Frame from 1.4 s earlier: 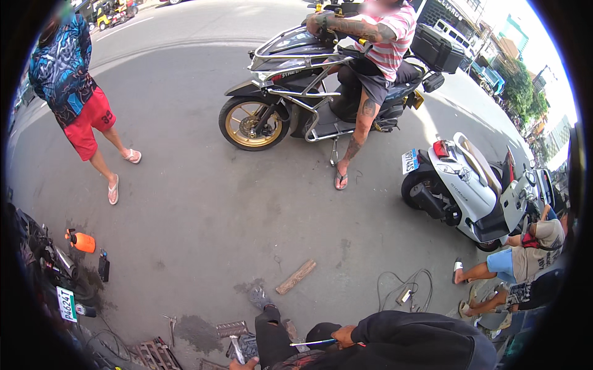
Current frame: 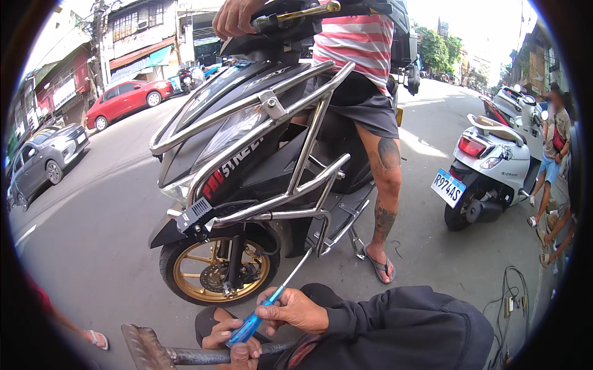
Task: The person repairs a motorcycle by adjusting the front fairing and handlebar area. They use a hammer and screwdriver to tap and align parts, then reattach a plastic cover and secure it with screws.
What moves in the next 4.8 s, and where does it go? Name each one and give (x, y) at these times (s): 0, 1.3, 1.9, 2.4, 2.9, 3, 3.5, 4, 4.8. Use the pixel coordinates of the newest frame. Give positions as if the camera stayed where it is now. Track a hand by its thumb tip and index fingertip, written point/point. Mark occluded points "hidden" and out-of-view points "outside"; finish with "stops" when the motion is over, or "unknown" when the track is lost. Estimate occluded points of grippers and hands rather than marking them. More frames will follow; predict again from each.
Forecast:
blue-handled screwdriver: (264, 308) (215, 102) (215, 95) (219, 96) (222, 97) (222, 97) (219, 98) (223, 98) (223, 94)
welded rebar hammer: (174, 356) (65, 167) (80, 150) (99, 154) (123, 141) (127, 140) (130, 144) (145, 145) (145, 152)
left hand: (242, 346)/(219, 324) (67, 176)/(73, 164) (85, 158)/(89, 145) (98, 163)/(97, 143) (124, 151)/(115, 127) (127, 148)/(118, 124) (133, 134)/(126, 114) (145, 134)/(142, 113) (151, 134)/(143, 119)
right hand: (258, 314)/(259, 316) (229, 88)/(205, 83) (230, 85)/(205, 78) (233, 85)/(205, 76) stops

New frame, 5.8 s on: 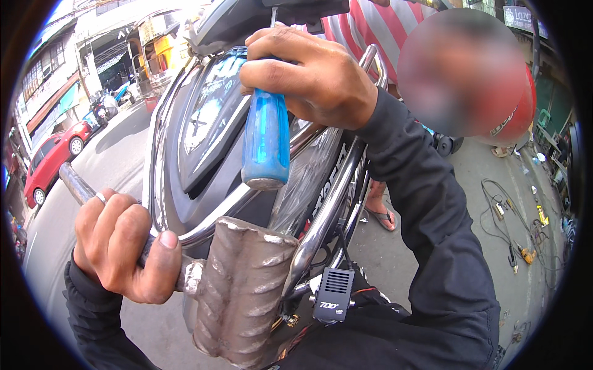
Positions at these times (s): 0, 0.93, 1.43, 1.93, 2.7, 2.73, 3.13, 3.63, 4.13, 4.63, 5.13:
blue-handled screwdriver: (268, 116) (264, 118) (302, 126) (314, 121) (327, 110) (327, 110) (325, 107) (314, 97) (320, 101) (319, 98) (316, 95)
welded rebar hammer: (211, 280) (237, 280) (236, 299) (304, 316) (352, 290) (353, 290) (350, 286) (333, 266) (348, 274) (356, 269) (358, 274)
left hand: (156, 234)/(168, 232) (173, 241)/(196, 236) (181, 271)/(198, 257) (233, 296)/(284, 283) (287, 282)/(346, 255) (287, 281)/(347, 254) (288, 278)/(346, 249) (280, 257)/(330, 212) (289, 261)/(346, 225) (300, 257)/(357, 223) (297, 261)/(360, 225)
right hand: (268, 97)/(240, 80) (269, 86)/(248, 79) (290, 92)/(277, 86) (308, 86)/(297, 77) (324, 83)/(314, 72) (324, 82)/(314, 71) (322, 80)/(313, 69) (316, 75)/(302, 62) (319, 74)/(307, 60) (321, 73)/(308, 61) (316, 72)/(306, 56)

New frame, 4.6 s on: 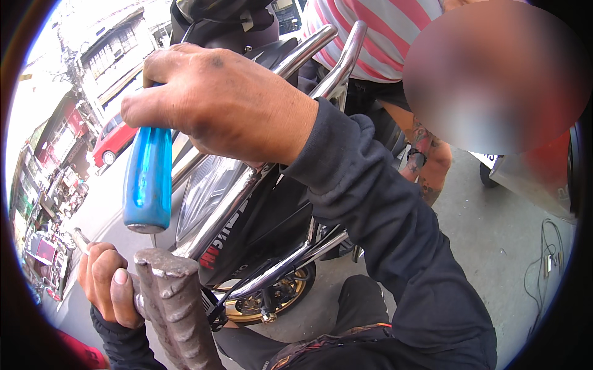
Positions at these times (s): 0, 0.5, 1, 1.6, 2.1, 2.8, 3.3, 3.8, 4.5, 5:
blue-handled screwdriver: (152, 148) (150, 145) (153, 142) (143, 152) (144, 151) (149, 184) (154, 188) (156, 186) stops
welded rebar hammer: (158, 305) (155, 309) (154, 317) (142, 298) (140, 289) (151, 317) (165, 316) (158, 320) (177, 338) (155, 322)
left hand: (139, 272)/(114, 268) (135, 272)/(112, 270) (132, 282)/(116, 274) (135, 259)/(109, 250) (132, 252)/(109, 245) (142, 289)/(125, 287) (147, 288)/(135, 288) (136, 282)/(122, 290) (143, 289)/(137, 314) (145, 286)/(120, 291)
right hand: (148, 122)/(131, 118) (148, 121)/(128, 113) (155, 115)/(134, 111) (143, 126)/(130, 122) (144, 123)/(134, 118) (145, 155)/(132, 153) (148, 164)/(137, 159) (156, 152)/(131, 153) stops

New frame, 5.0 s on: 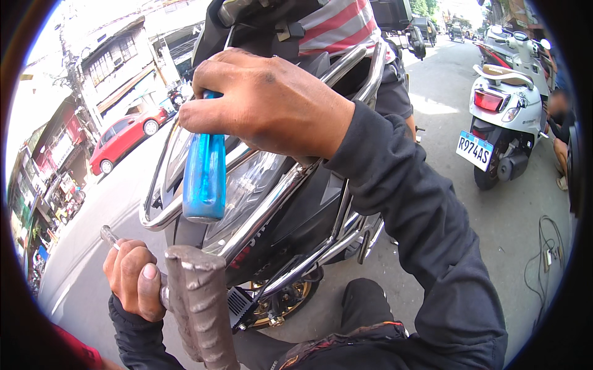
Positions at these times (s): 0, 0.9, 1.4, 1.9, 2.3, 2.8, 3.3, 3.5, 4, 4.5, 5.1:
blue-handled screwdriver: (207, 151) (211, 141) (214, 136) (218, 129) (220, 124) (220, 124) (222, 126) (222, 127) (219, 125) (222, 125) (221, 119)
welded rebar hammer: (182, 301) (200, 311) (205, 320) (214, 314) (224, 309) (214, 297) (217, 296) (216, 296) (214, 306) stops
left hand: (169, 266)/(150, 260) (172, 279)/(165, 279) (171, 271)/(167, 285) (185, 274)/(181, 269) (186, 281)/(195, 283) (184, 250)/(177, 241) (187, 265)/(187, 262) (185, 266)/(185, 262) (183, 270)/(178, 268) (185, 271)/(171, 273) (181, 251)/(172, 249)
right hand: (210, 123)/(184, 120) (222, 112)/(191, 105) (224, 109)/(192, 99) (229, 103)/(197, 94) (231, 100)/(201, 93) (233, 101)/(203, 95) (235, 105)/(200, 99) (235, 105)/(199, 98) (233, 102)/(198, 94) (234, 102)/(200, 95) (233, 97)/(201, 91)

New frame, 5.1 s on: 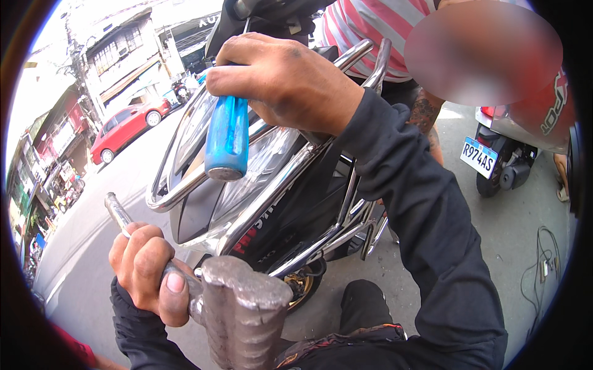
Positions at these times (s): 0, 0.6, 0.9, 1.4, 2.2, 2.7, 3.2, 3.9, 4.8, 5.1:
welded rebar hammer: (217, 313) (229, 305) (228, 316) (216, 298) (226, 301) (228, 300) (214, 266) (215, 312) (192, 274) (193, 253)
left hand: (183, 250)/(177, 251) (189, 268)/(201, 273) (185, 266)/(197, 282) (184, 262)/(177, 259) (183, 268)/(192, 268) (185, 268)/(194, 267) (183, 237)/(179, 225) (191, 266)/(178, 268) (178, 242)/(162, 233) (178, 228)/(158, 209)

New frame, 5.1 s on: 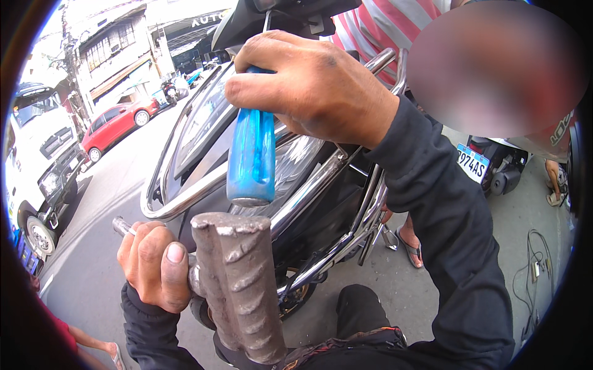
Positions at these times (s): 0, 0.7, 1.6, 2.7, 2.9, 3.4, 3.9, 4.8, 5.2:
blue-handled screwdriver: (255, 129) (278, 158) (381, 309) (240, 355) (265, 356) (213, 314) (175, 318) (205, 185) (187, 180)
welded rebar hammer: (211, 282) (204, 308) hidden outside (216, 343) (163, 280) (108, 244) (182, 176) (164, 167)
left hand: (187, 250)/(175, 242) (184, 281)/(174, 274) unknown
right hand: (265, 105)/(229, 90) (273, 134)/(264, 128) (369, 299)/(383, 291) (340, 297)/(330, 276) (322, 266)/(313, 240) (271, 252)/(255, 204) (268, 216)/(251, 175) (347, 95)/(336, 83) (374, 101)/(365, 83)

